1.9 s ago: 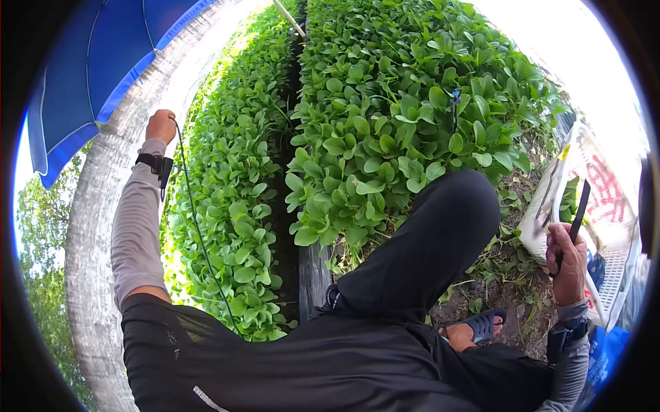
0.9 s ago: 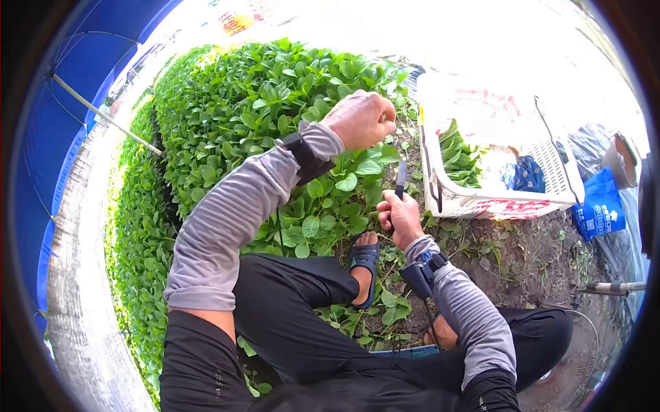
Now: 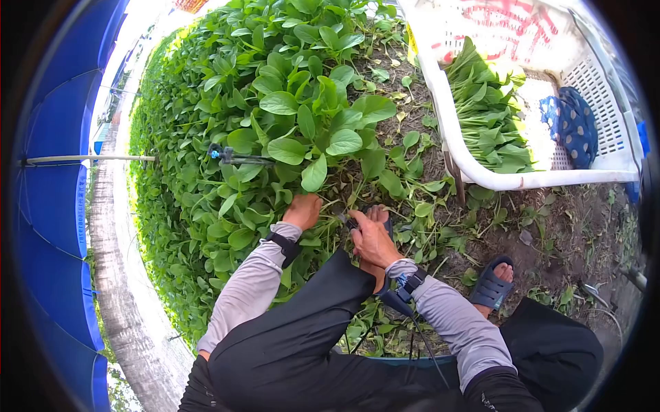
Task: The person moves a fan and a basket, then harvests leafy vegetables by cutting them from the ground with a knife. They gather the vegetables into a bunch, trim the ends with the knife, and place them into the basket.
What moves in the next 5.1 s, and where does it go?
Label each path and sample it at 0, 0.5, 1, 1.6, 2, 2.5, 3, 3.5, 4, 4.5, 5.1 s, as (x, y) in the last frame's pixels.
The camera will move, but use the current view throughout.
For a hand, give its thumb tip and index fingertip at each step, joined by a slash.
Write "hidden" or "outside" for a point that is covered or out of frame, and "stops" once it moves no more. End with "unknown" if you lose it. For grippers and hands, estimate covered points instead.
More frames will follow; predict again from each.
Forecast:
black-handled knife: (351, 222) (346, 225) (341, 228) (352, 218) (363, 204) (383, 178) (375, 189) (367, 187) (349, 170) (356, 206) (374, 171)
bunch of leafy greens: hidden hidden (304, 215) (335, 220) (337, 216) (338, 212) (318, 194) (304, 159) (290, 152) (304, 152) (304, 149)
left hand: (322, 203)/(318, 203) (326, 207)/(321, 207) (322, 228)/(317, 222) (340, 235)/(335, 230) (362, 237)/(365, 223) (367, 225)/(343, 219) (344, 199)/(337, 198) (331, 162)/(335, 156) (313, 160)/(317, 152) (313, 162)/(320, 155) (333, 169)/(332, 158)
right hand: (358, 227)/(356, 210) (348, 226)/(342, 207) (346, 237)/(342, 223) (350, 220)/(352, 223) (351, 219)/(356, 208) (376, 192)/(369, 187) (365, 198)/(360, 196) (369, 198)/(369, 184) (352, 178)/(350, 161) (353, 220)/(356, 210) (354, 174)/(354, 174)

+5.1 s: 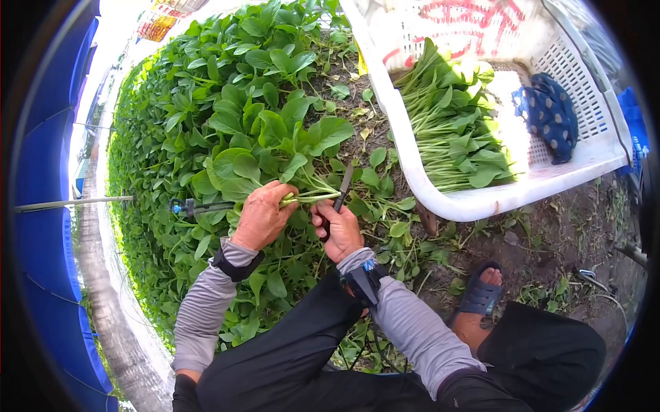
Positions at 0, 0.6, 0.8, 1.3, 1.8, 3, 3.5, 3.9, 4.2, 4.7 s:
black-handled knife: (340, 198) (344, 191) (343, 199) (343, 222) (345, 208) (342, 178) (327, 178) (314, 179) (317, 181) (354, 195)
bunch of leafy greens: (263, 187) (265, 192) (256, 213) (232, 189) (275, 163) (282, 178) (277, 154) (264, 159) (266, 144) (275, 187)
left hand: (295, 204)/(292, 194) (292, 208)/(290, 190) (290, 221)/(293, 191) (285, 194)/(283, 183) (317, 166)/(316, 166) (313, 189)/(319, 180) (307, 150)/(308, 149) (293, 160)/(291, 162) (295, 152)/(296, 150) (305, 197)/(296, 178)
right hand: (319, 205)/(320, 204) (330, 191)/(324, 194) (323, 201)/(319, 202) (335, 231)/(336, 228) (345, 220)/(345, 205) (333, 188)/(335, 190) (329, 187)/(330, 171) (317, 187)/(315, 171) (319, 187)/(317, 173) (352, 210)/(354, 195)

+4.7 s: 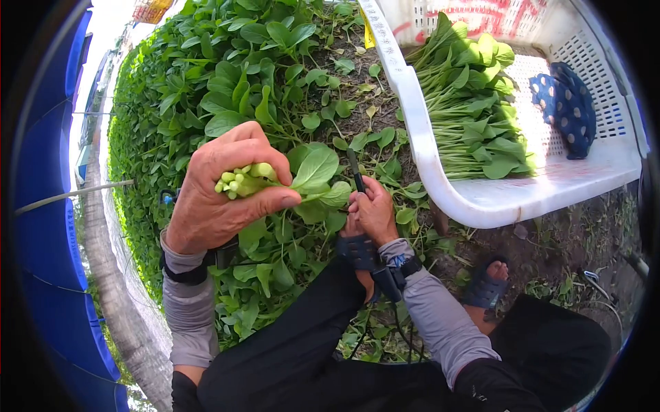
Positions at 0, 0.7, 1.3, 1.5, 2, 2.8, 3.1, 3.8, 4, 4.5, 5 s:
black-handled knife: (358, 178) (318, 197) (341, 204) (358, 188) (322, 193) (329, 201) (328, 226) hidden hidden hidden (303, 201)
bunch of leafy greens: (263, 183) (269, 184) (273, 184) (242, 203) (251, 181) (253, 210) (253, 250) (260, 217) (265, 221) (271, 225) (243, 240)
left hand: (298, 195)/(288, 171) (291, 191)/(290, 188) (293, 169)/(288, 160) (242, 177)/(242, 168) (272, 174)/(270, 164) (273, 198)/(268, 190) (275, 249)/(269, 240) (277, 217)/(274, 211) (283, 220)/(278, 214) (287, 227)/(283, 222) (263, 234)/(259, 223)
right hand: (356, 194)/(358, 178) (322, 205)/(317, 190) (340, 211)/(338, 201) (343, 200)/(343, 195) (321, 200)/(321, 187) (334, 210)/(332, 190) (335, 231)/(330, 210) (301, 225)/(295, 213) (311, 234)/(302, 217) (305, 238)/(307, 234) (294, 222)/(297, 216)

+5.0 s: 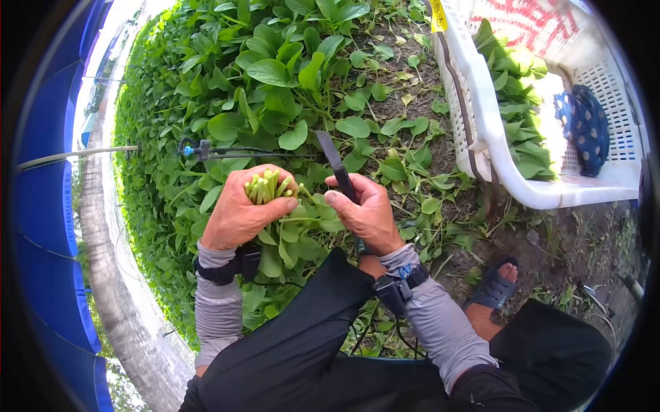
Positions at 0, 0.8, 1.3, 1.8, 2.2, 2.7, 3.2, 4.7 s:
black-handled knife: (340, 173) (378, 168) (341, 197) (359, 192) (358, 215) (325, 230) hidden (335, 223)
bunch of leafy greens: (272, 206) (281, 212) (298, 223) (270, 210) (263, 226) (285, 227) (286, 225) (278, 245)
left hand: (296, 201)/(293, 188) (296, 199)/(289, 189) (317, 202)/(314, 186) (261, 183)/(261, 180) (293, 222)/(286, 214) (303, 229)/(302, 224) (301, 227)/(299, 222) (291, 254)/(299, 243)
right hand: (329, 194)/(330, 189) (357, 186)/(364, 178) (318, 214)/(324, 201) (345, 212)/(351, 204) (360, 221)/(361, 211) (334, 238)/(325, 225) (334, 241)/(326, 226) (343, 232)/(333, 217)

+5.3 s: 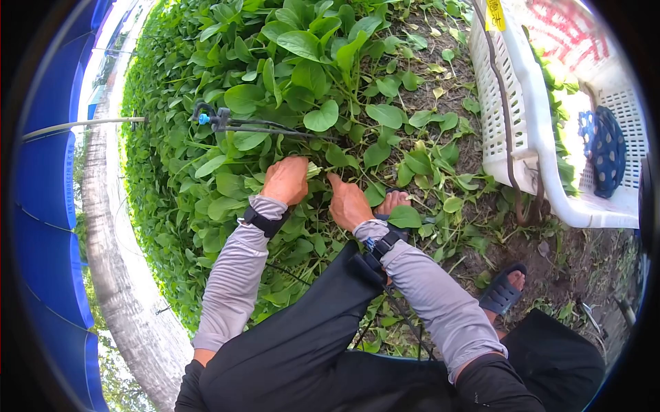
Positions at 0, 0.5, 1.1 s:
black-handled knife: (338, 202) (326, 193) (342, 196)
bunch of leafy greens: (287, 179) (282, 185) (279, 196)
left hand: (303, 178)/(304, 169) (292, 184)/(293, 179) (289, 196)/(293, 183)
right hand: (337, 198)/(333, 177) (331, 202)/(325, 186) (330, 218)/(333, 199)

